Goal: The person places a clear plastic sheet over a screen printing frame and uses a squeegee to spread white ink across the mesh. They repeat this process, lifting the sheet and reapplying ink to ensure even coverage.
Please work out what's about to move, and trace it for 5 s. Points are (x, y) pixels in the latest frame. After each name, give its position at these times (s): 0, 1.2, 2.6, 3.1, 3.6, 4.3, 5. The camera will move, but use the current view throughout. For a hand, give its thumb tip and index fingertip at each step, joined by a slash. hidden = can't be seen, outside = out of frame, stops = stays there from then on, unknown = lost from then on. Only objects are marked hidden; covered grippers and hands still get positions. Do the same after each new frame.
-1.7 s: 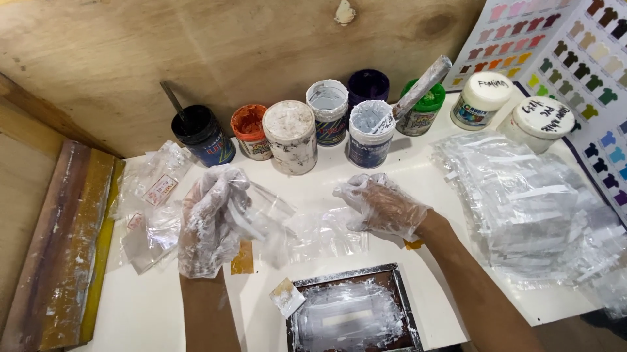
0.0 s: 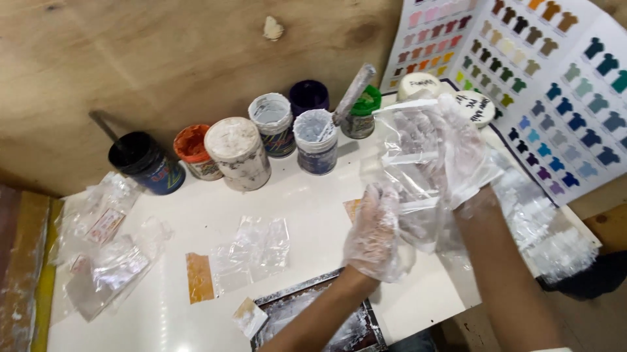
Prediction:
clear plastic sheet with white printed stripes: (415, 171) (455, 181) hidden hidden hidden hidden hidden
clear plastic sheet: (251, 252) (251, 252) (251, 252) (251, 252) (242, 247) (230, 238) (234, 236)
left hand: (402, 201)/(402, 194) (502, 205)/(476, 201) (342, 167)/(339, 182) (200, 223)/(200, 214) (213, 251)/(203, 221) (225, 222)/(206, 199) (211, 227)/(202, 198)
right hand: (458, 106)/(433, 108) (433, 120)/(446, 118) (394, 110)/(398, 135) (255, 217)/(249, 207) (257, 215)/(258, 209) (237, 206)/(228, 180) (246, 210)/(229, 170)

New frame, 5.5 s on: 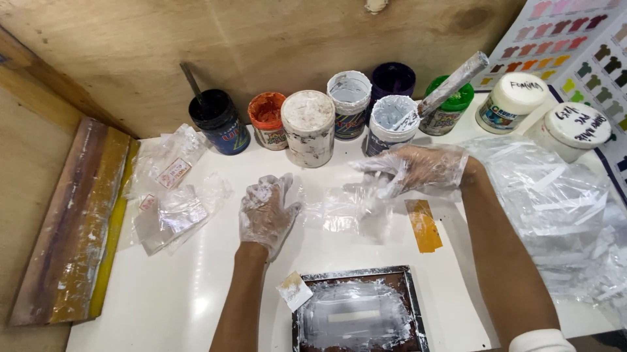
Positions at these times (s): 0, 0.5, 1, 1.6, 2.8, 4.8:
clear plastic sheet: (338, 207) (346, 215) (347, 217) (342, 227) (385, 226) (385, 226)
left hand: (306, 204)/(282, 182) (291, 222)/(284, 192) (287, 219)/(270, 184) (275, 240)/(259, 191) (227, 197)/(235, 200) (229, 190)/(248, 218)
right hand: (385, 201)/(366, 181) (411, 184)/(407, 177) (409, 182)/(415, 175) (392, 194)/(399, 188) (407, 158)/(414, 170) (341, 214)/(342, 216)

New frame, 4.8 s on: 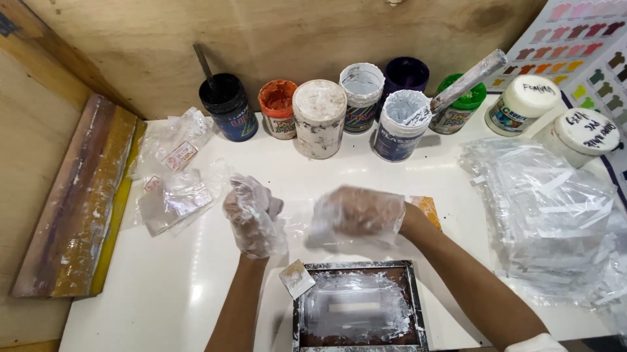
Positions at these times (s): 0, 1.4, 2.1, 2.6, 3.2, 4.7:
small screen printing frame: (357, 306) (333, 207) (332, 215) (336, 222) (325, 227) (244, 203)
small ink-stained squeegee: (297, 279) (297, 279) (297, 279) (353, 163) (360, 149) (313, 191)
left hand: (237, 174)/(255, 203) (279, 162)/(276, 167) (277, 171)/(271, 177) (280, 180)/(272, 187) (273, 183)/(264, 191) (207, 192)/(202, 202)
right hand: (345, 207)/(346, 208) (365, 195)/(380, 197) (381, 147)/(381, 145) (363, 157)/(365, 154) (372, 144)/(375, 157) (317, 185)/(312, 186)

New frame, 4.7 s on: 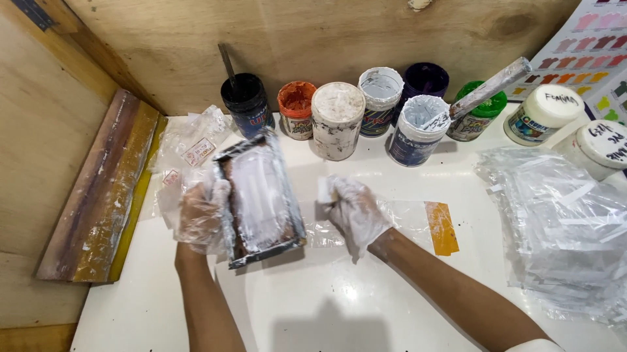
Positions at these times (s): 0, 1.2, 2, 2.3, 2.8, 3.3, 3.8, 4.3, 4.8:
small screen printing frame: (259, 199) (246, 200) (290, 221) (290, 222) (290, 223) (290, 225) (291, 228) (287, 224) (286, 223)
small ink-stained squeegee: (327, 191) (342, 173) (344, 181) (342, 182) (340, 185) (287, 188) (285, 201) (283, 219) (296, 209)
left hand: (224, 187)/(218, 196) (216, 190)/(209, 196) (252, 199)/(241, 199) (254, 199)/(243, 196) (260, 203)/(248, 196) (263, 207)/(252, 196) (265, 210)/(256, 195) (269, 209)/(259, 191) (260, 200)/(247, 192)
right hand: (332, 185)/(328, 185) (347, 168)/(345, 166) (352, 176)/(353, 170) (352, 177)/(353, 173) (347, 175)/(344, 175) (290, 196)/(285, 197) (295, 204)/(300, 214) (283, 226)/(287, 235) (296, 205)/(294, 210)

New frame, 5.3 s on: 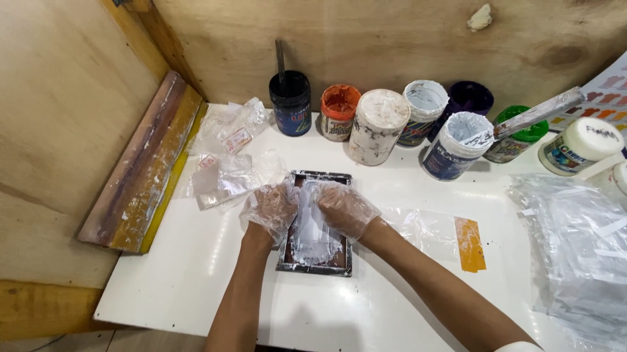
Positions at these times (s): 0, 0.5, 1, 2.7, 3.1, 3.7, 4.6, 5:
small screen printing frame: (316, 223) (317, 229) (316, 223) (346, 229) (345, 227) (349, 228) stops
small ink-stained squeegee: (311, 194) (325, 246) (370, 182) (399, 181) (400, 180) (391, 184) (354, 207) (345, 195)
left hand: (296, 176)/(281, 180) (296, 197)/(288, 197) (295, 182)/(285, 189) (313, 210)/(309, 203) (306, 196)/(313, 197) (322, 208)/(314, 185) (322, 220)/(325, 186) (320, 219)/(324, 185)
right hand: (325, 206)/(327, 208) (318, 243)/(322, 246) (376, 176)/(373, 183) (407, 174)/(412, 179) (411, 184)/(416, 174) (396, 198)/(402, 188) (359, 215)/(360, 220) (350, 194)/(349, 199)

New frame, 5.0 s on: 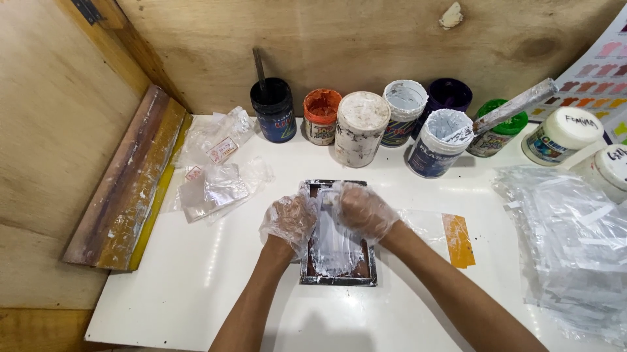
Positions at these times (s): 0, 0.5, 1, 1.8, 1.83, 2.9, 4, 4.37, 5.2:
small screen printing frame: (338, 232) (338, 231) (337, 232) (339, 231) (340, 231) (256, 192) (362, 216) (379, 227) (372, 231)
small ink-stained squeegee: (331, 198) (332, 211) (338, 257) (379, 187) (383, 184) (391, 181) (430, 172) (421, 176) (390, 190)
left hand: (308, 224)/(310, 189) (307, 226)/(310, 192) (307, 231)/(311, 193) (321, 215)/(307, 213) (320, 211)/(304, 210) (250, 175)/(243, 173) (330, 195)/(313, 175) (349, 224)/(336, 187) (313, 225)/(346, 198)
right hand: (336, 197)/(336, 202) (337, 219)/(343, 229) (344, 258)/(344, 267) (382, 179)/(387, 184) (382, 182)/(388, 183) (396, 177)/(395, 191) (448, 175)/(435, 176) (427, 165)/(424, 170) (416, 177)/(402, 169)

